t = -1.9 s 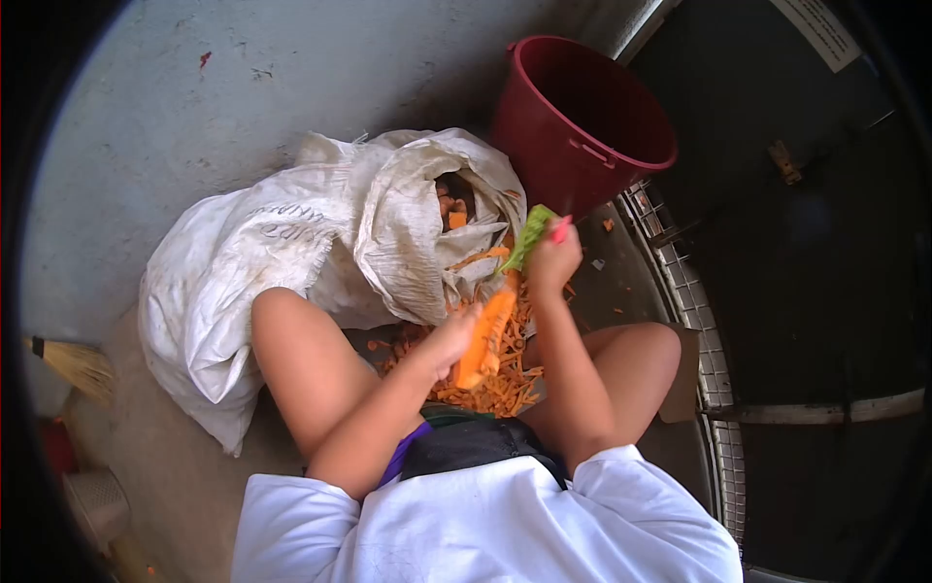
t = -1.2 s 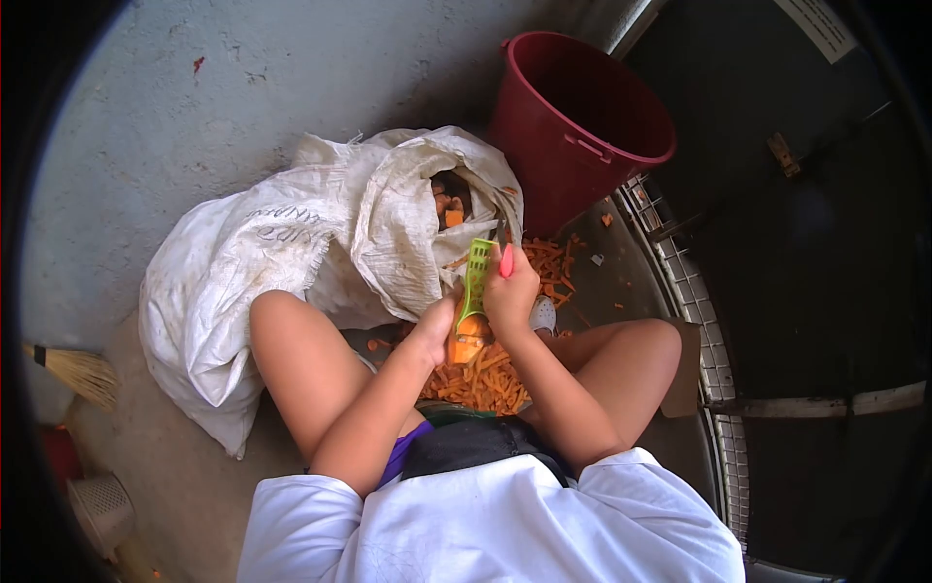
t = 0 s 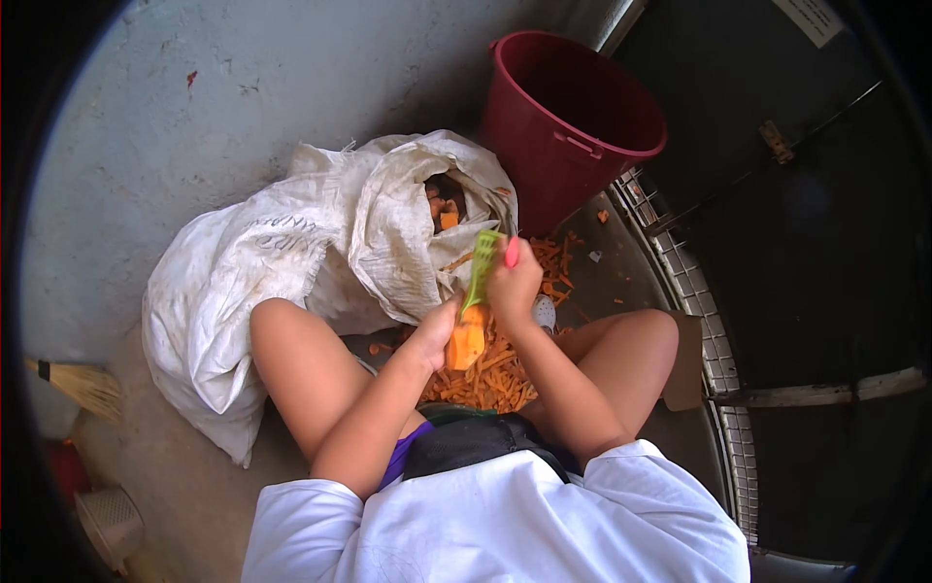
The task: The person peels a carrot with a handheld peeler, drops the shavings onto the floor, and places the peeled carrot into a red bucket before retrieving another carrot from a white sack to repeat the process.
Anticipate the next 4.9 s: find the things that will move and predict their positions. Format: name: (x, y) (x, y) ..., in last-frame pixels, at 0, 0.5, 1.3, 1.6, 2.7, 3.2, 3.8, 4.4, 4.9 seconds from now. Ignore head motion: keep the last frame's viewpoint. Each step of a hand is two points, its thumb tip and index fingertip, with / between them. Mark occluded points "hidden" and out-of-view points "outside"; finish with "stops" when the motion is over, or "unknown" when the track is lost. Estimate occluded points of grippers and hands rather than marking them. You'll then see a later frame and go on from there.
orange carrot: (467, 335) (472, 298) (479, 307) (468, 300) (458, 292) (483, 314) (459, 295) (460, 300) (467, 313)
green peeler: (481, 271) (539, 266) (507, 327) (481, 353) (495, 334) (547, 296) (495, 338) (504, 328) (517, 303)
pink-handled knife: (513, 251) (564, 233) (511, 296) (507, 296) (487, 298) (559, 266) (485, 303) (504, 295) (530, 275)
left hand: (463, 293)/(487, 306) (486, 314)/(475, 291) (499, 327)/(490, 308) (452, 285)/(469, 278) (458, 324)/(443, 294) (469, 337)/(461, 308) (452, 325)/(441, 297) (460, 327)/(451, 300) (470, 341)/(468, 322)
right hand: (510, 247)/(508, 248) (550, 230)/(547, 239) (501, 307)/(512, 312) (459, 309)/(448, 299) (495, 310)/(501, 306) (547, 276)/(550, 282) (498, 313)/(505, 313) (506, 303)/(509, 303) (531, 290)/(536, 292)

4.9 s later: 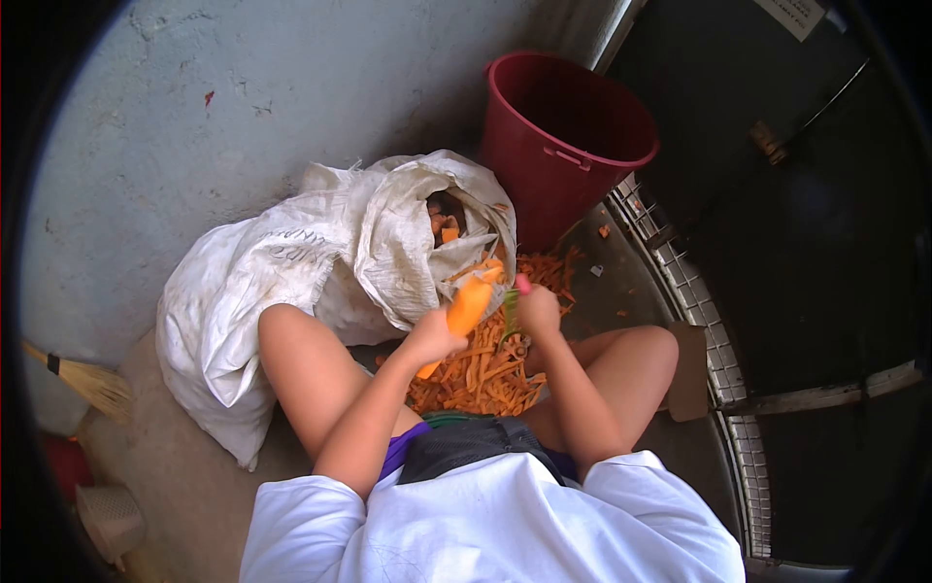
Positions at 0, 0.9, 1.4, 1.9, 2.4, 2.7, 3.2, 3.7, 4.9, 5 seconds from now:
orange carrot: (462, 316) (460, 304) (492, 335) (455, 311) (488, 298) (482, 299) (447, 293) (461, 315) (487, 338) (479, 332)
green peeler: (511, 309) (489, 335) (522, 319) (490, 364) (514, 313) (517, 304) (522, 289) (482, 291) (553, 258) (555, 257)
pink-handled knife: (523, 283) (491, 306) (531, 292) (481, 324) (529, 282) (508, 290) (550, 266) (519, 271) (584, 247) (589, 250)
left hand: (464, 343)/(463, 325) (455, 326)/(451, 301) (488, 351)/(492, 318) (468, 305)/(464, 291) (459, 300)/(478, 286) (476, 306)/(473, 296) (443, 285)/(459, 285) (452, 291)/(478, 297) (479, 313)/(499, 335) (477, 307)/(495, 327)
right hand: (524, 297)/(529, 299) (489, 307)/(496, 314) (527, 301)/(537, 309) (473, 338)/(481, 342) (512, 281)/(497, 288) (494, 290)/(489, 288) (534, 258)/(526, 270) (503, 258)/(494, 270) (579, 242)/(574, 251) (578, 241)/(570, 249)

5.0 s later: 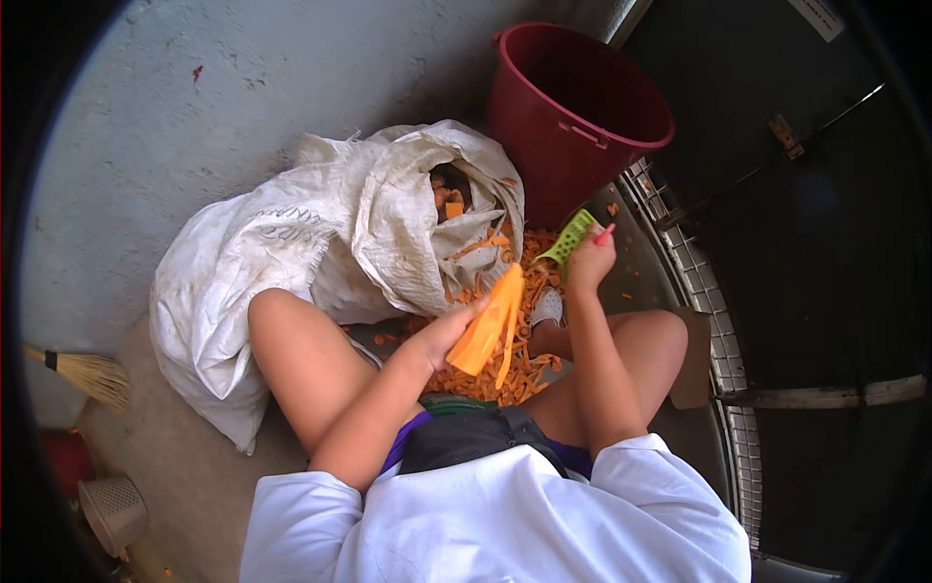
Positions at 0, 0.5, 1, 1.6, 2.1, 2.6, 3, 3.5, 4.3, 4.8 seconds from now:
orange carrot: (486, 322) (479, 326) (476, 312) (490, 330) (465, 288) (499, 318) (469, 319) (471, 341) (472, 339) (484, 336)
green peeler: (568, 240) (497, 272) (506, 271) (585, 243) (517, 309) (527, 321) (530, 277) (474, 303) (478, 297) (533, 245)
pink-handled knife: (604, 235) (534, 253) (548, 254) (622, 239) (516, 279) (523, 276) (565, 252) (507, 273) (511, 268) (564, 231)
left hand: (484, 295)/(503, 316) (478, 285)/(500, 302) (473, 282)/(498, 297) (488, 306)/(505, 322) (472, 313)/(467, 281) (501, 345)/(496, 317) (466, 282)/(489, 306) (469, 293)/(489, 300) (472, 292)/(493, 305) (483, 304)/(500, 331)
right hand: (594, 224)/(585, 232) (521, 244)/(521, 250) (533, 240)/(525, 252) (609, 226)/(598, 233) (518, 290)/(515, 281) (524, 281)/(526, 283) (550, 245)/(538, 253) (489, 267)/(484, 280) (500, 263)/(499, 272) (558, 225)/(556, 232)

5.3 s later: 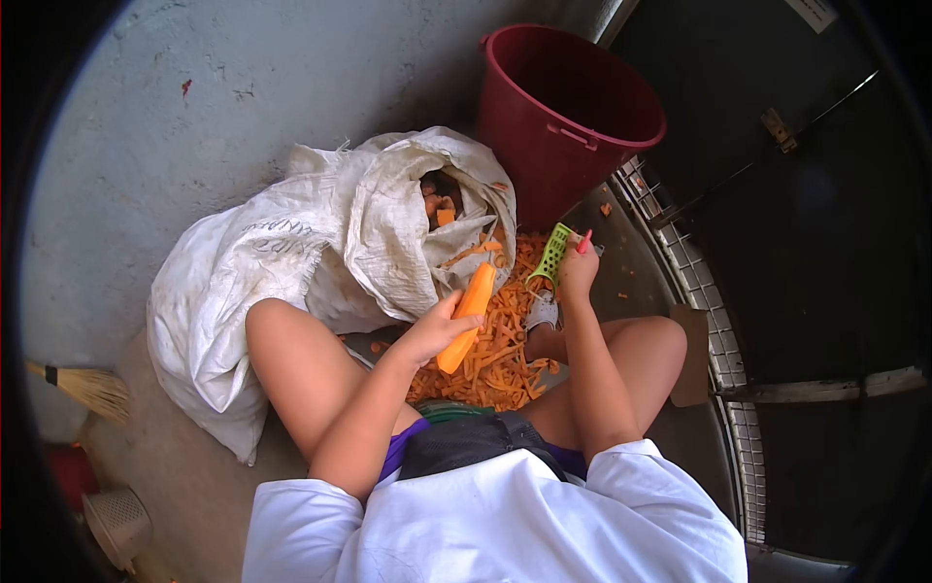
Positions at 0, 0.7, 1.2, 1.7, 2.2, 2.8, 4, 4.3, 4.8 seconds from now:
orange carrot: (466, 318) (479, 304) (597, 97) hidden hidden hidden hidden hidden hidden
green peeler: (552, 257) (613, 274) (623, 269) (593, 269) (593, 270) (592, 273) (558, 279) stops
pink-handled knife: (584, 242) (638, 265) (639, 263) (610, 262) (616, 269) (613, 274) (577, 265) stops
white woven sack with writing: (242, 297) (242, 297) (242, 297) (221, 306) (217, 297) (218, 299) (233, 300) stops
left hand: (482, 315)/(481, 295) (462, 320)/(479, 305) (381, 181)/(376, 179) (178, 280)/(173, 253) (266, 325)/(257, 313) (179, 311)/(194, 303) (264, 306)/(258, 316) (262, 303)/(255, 312) (205, 284)/(203, 280)
right hand: (572, 233)/(566, 241) (621, 252)/(610, 258) (629, 247)/(619, 252) (597, 247)/(588, 254) (607, 250)/(595, 252) (604, 255)/(591, 265) (561, 258)/(556, 262) stops

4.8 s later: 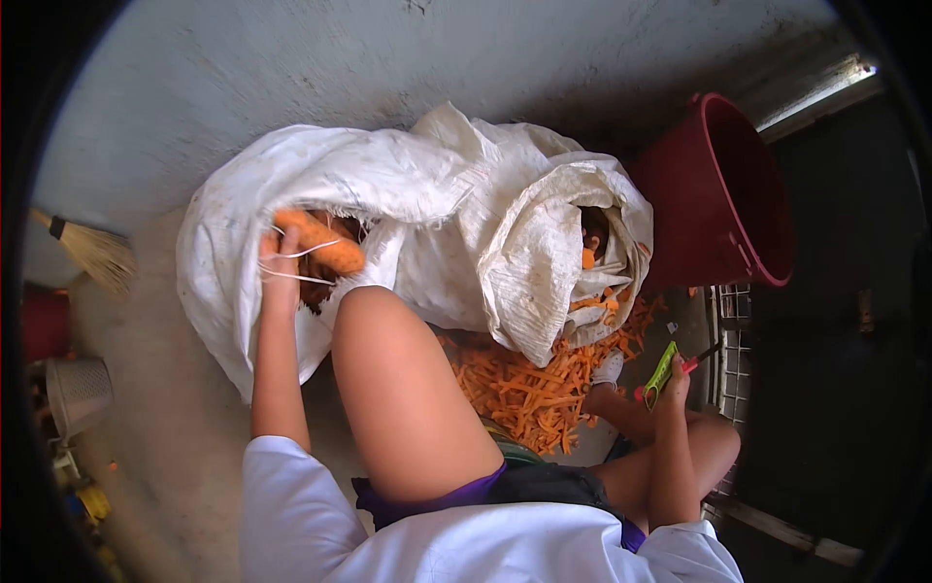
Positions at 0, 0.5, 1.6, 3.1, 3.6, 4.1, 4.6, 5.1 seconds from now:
orange carrot: (319, 242) (507, 297) (594, 403) (599, 397) (612, 423) (586, 421) (625, 420) (586, 423)
green peeler: (661, 372) (678, 380) (649, 390) (638, 371) (673, 336) (611, 386) (708, 320) (610, 387)
pink-handled knife: (686, 366) (704, 377) (687, 382) (680, 358) (704, 331) (648, 369) (739, 327) (646, 368)
left hand: (291, 226)/(287, 217) (473, 224)/(517, 245) (598, 384)/(616, 393) (608, 368)/(618, 384) (614, 401)/(618, 425) (607, 372)/(620, 385) (626, 401)/(631, 413) (605, 377)/(617, 390)
right hand: (676, 354)/(669, 354) (698, 364)/(687, 359) (678, 369)/(664, 367) (672, 346)/(660, 349) (707, 325)/(697, 328) (644, 361)/(636, 367) (740, 320)/(729, 325) (638, 370)/(642, 368)

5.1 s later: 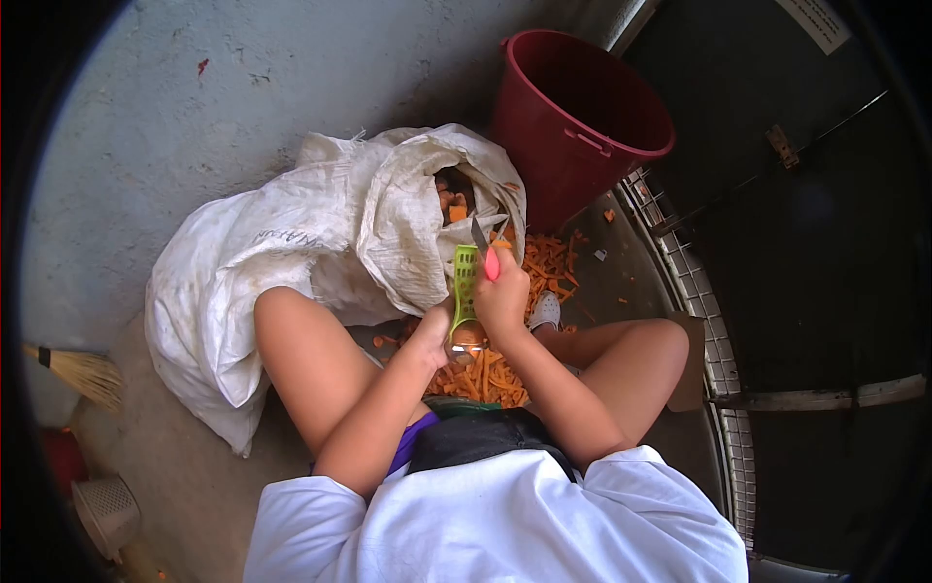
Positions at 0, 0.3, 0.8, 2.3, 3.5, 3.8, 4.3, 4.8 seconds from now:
orange carrot: (467, 335) (495, 328) (469, 333) (460, 312) (468, 338) (494, 337) (464, 338) (482, 320)
green peeler: (465, 290) (561, 204) (472, 287) (484, 276) (480, 284) (554, 220) (464, 294) (555, 217)
pink-handled knife: (491, 261) (594, 192) (499, 259) (521, 251) (508, 257) (585, 205) (492, 267) (588, 206)
left hand: (463, 286)/(485, 296) (485, 305)/(502, 326) (462, 283)/(486, 294) (461, 280)/(485, 289) (470, 291)/(490, 305) (486, 313)/(502, 336) (463, 290)/(483, 297) (477, 299)/(497, 320)
right hand: (483, 266)/(487, 262) (589, 183)/(584, 196) (496, 263)/(496, 256) (505, 241)/(500, 252) (497, 263)/(498, 258) (581, 199)/(579, 209) (480, 266)/(481, 263) (582, 197)/(578, 206)

